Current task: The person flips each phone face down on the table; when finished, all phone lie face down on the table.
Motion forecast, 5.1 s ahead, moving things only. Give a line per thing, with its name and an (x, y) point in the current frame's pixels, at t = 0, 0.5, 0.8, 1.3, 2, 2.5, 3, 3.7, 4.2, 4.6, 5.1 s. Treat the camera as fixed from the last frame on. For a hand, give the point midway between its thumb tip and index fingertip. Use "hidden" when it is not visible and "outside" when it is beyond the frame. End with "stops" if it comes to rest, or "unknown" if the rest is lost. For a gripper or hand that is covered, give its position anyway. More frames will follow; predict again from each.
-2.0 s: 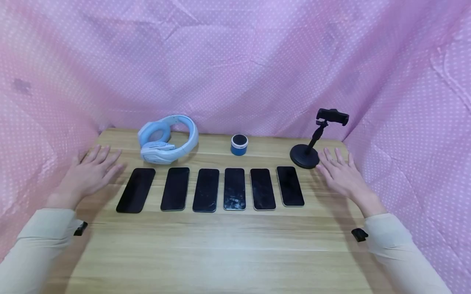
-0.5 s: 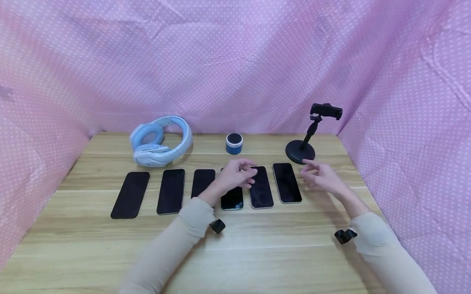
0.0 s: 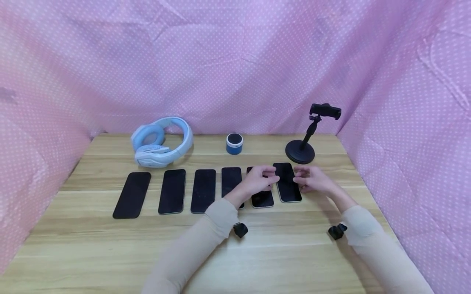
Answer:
pale blue-backed smartphone: (287, 182) (287, 182) (286, 183) (287, 182) (287, 182) (287, 182) (291, 182) (295, 181) stops
left hand: (277, 175) (285, 176) (288, 178) (287, 181) (288, 182) (288, 183) (292, 185) (295, 186) (294, 180) (296, 176) (296, 173)
right hand: (293, 176) (292, 177) (293, 176) (291, 177) (293, 176) (295, 175) (299, 173) (300, 170) (298, 168) stops

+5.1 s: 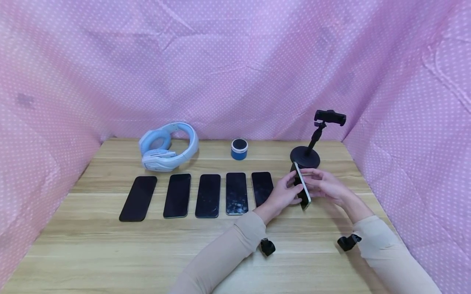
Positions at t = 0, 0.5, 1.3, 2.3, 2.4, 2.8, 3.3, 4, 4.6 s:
left hand: (300, 178) (302, 179) (295, 184) (299, 185) (298, 185) (298, 185) (294, 183) (263, 184) (260, 189)
right hand: (302, 177) (302, 177) (306, 183) (308, 183) (308, 184) (308, 184) (308, 175) (282, 180) (276, 185)

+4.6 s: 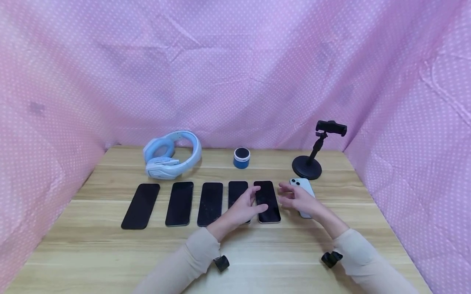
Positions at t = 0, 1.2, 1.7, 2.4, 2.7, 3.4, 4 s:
left hand: (262, 197) (264, 200) (265, 200) (266, 198) (264, 196) (268, 195) (272, 194)

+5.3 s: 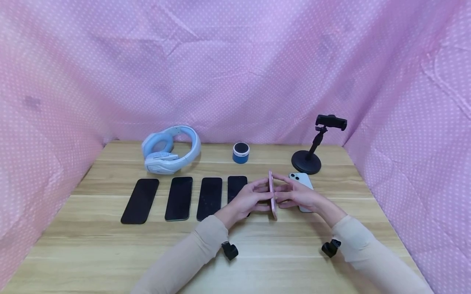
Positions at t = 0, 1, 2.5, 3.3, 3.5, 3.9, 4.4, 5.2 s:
left hand: (272, 187) (267, 189) (266, 192) (270, 195) (271, 195) (270, 195) (266, 187) (230, 187)
right hand: (272, 185) (273, 188) (276, 192) (277, 193) (277, 192) (276, 193) (278, 182) (246, 183)

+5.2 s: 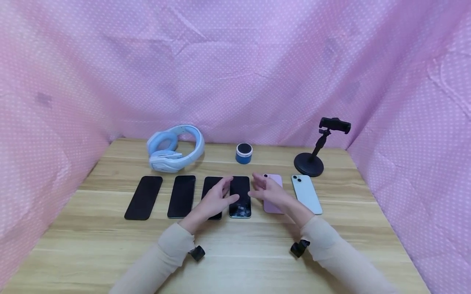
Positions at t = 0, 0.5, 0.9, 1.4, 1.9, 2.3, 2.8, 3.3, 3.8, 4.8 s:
lavender-white-backed smartphone: (240, 197) (240, 197) (240, 197) (242, 196) (242, 196) (244, 196) (245, 195) (246, 193) (249, 190) (248, 189)
left hand: (233, 187) (234, 188) (237, 192) (238, 194) (238, 193) (239, 193) (239, 192) (238, 188) (243, 185) (244, 182)
right hand: (249, 183) (249, 190) (247, 191) (247, 191) (247, 190) (250, 186) (254, 184) (257, 181) (261, 175) (255, 175)

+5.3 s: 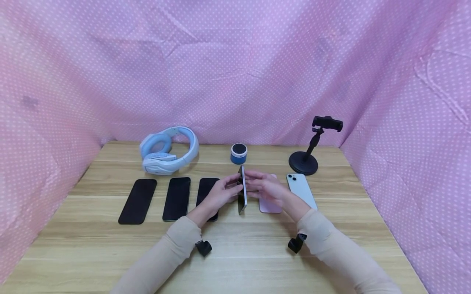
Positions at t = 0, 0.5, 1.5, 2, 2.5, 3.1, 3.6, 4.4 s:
left hand: (240, 181) (240, 179) (237, 180) (234, 182) (230, 187) (228, 193) (231, 195) (229, 191)
right hand: (244, 178) (242, 179) (240, 182) (239, 183) (241, 189) (241, 191) (241, 192) (241, 186)

